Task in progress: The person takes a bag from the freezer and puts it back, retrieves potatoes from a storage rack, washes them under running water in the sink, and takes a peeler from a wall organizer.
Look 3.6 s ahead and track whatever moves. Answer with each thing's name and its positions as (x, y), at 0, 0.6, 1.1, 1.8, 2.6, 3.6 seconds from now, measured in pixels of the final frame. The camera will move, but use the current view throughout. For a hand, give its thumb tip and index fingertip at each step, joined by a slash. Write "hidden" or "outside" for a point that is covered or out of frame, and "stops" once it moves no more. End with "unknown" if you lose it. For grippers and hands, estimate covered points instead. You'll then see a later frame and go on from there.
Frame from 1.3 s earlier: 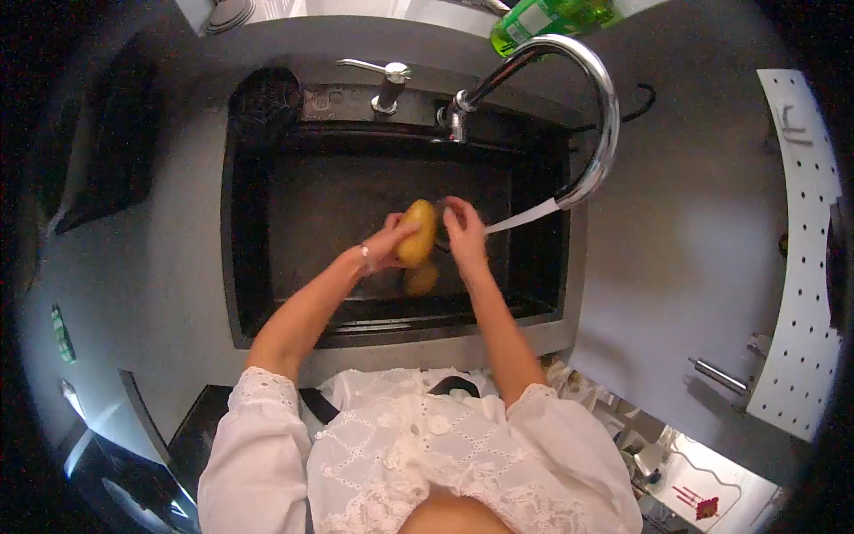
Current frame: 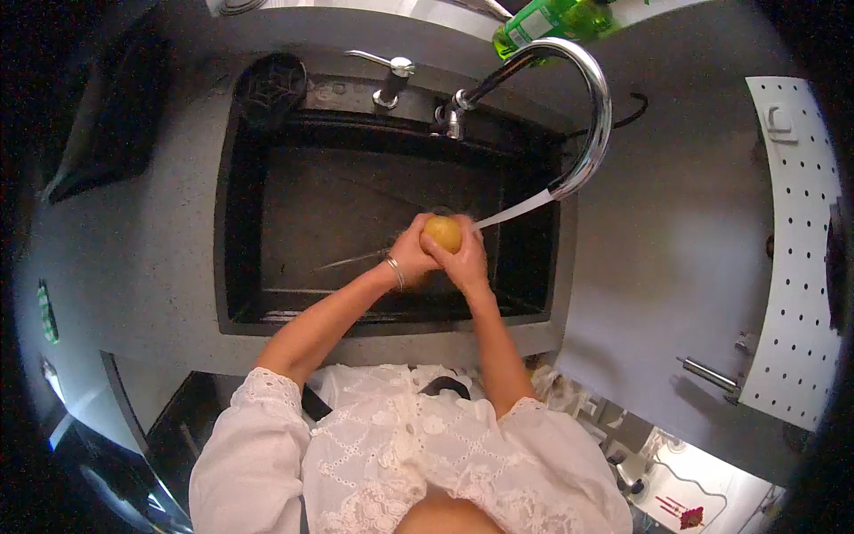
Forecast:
yellow potato: (442, 235) (438, 235) (428, 240) (350, 243) (329, 234) (329, 234)
curved chrome faucet spout: (592, 80) (592, 80) (592, 80) (589, 74) (553, 70) (553, 70)
left hand: (448, 261)/(435, 219) (451, 261)/(434, 222) (437, 263)/(426, 221) (353, 252)/(357, 220) (377, 257)/(373, 239) (288, 267)/(287, 260)
right hand: (431, 240)/(456, 218) (443, 231)/(447, 216) (445, 216)/(439, 220) (541, 206)/(544, 170) (423, 166)/(422, 164) unknown

